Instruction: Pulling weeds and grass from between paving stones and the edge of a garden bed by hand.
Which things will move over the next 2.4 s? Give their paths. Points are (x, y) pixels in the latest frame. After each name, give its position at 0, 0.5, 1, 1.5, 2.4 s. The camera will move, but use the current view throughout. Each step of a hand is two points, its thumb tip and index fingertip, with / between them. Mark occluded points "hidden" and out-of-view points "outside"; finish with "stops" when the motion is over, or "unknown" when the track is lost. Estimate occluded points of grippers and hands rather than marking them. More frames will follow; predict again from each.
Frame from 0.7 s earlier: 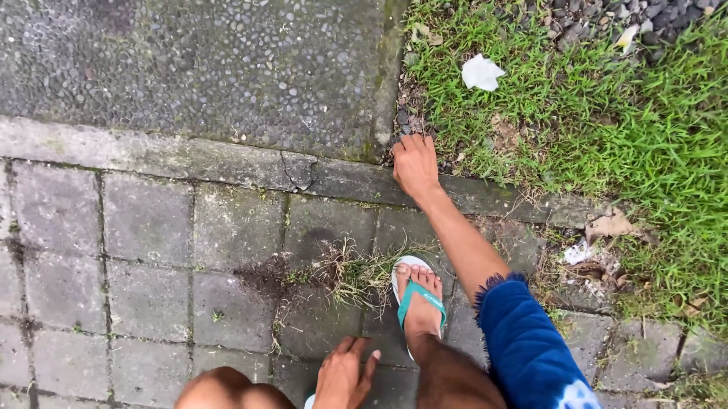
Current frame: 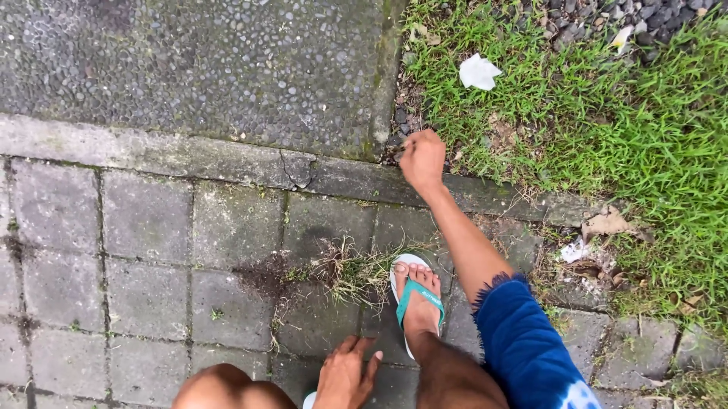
small weed sprig: (406, 144) (421, 140) (440, 135) hidden hidden
left hand: (379, 354)/(375, 339) (380, 353)/(375, 338) (380, 357)/(375, 343) (386, 367)/(382, 350) (371, 345)/(364, 333)
right hand: (414, 148)/(402, 147) (390, 152)/(403, 141) (440, 134)/(445, 144) (400, 154)/(419, 148) (459, 135)/(446, 135)

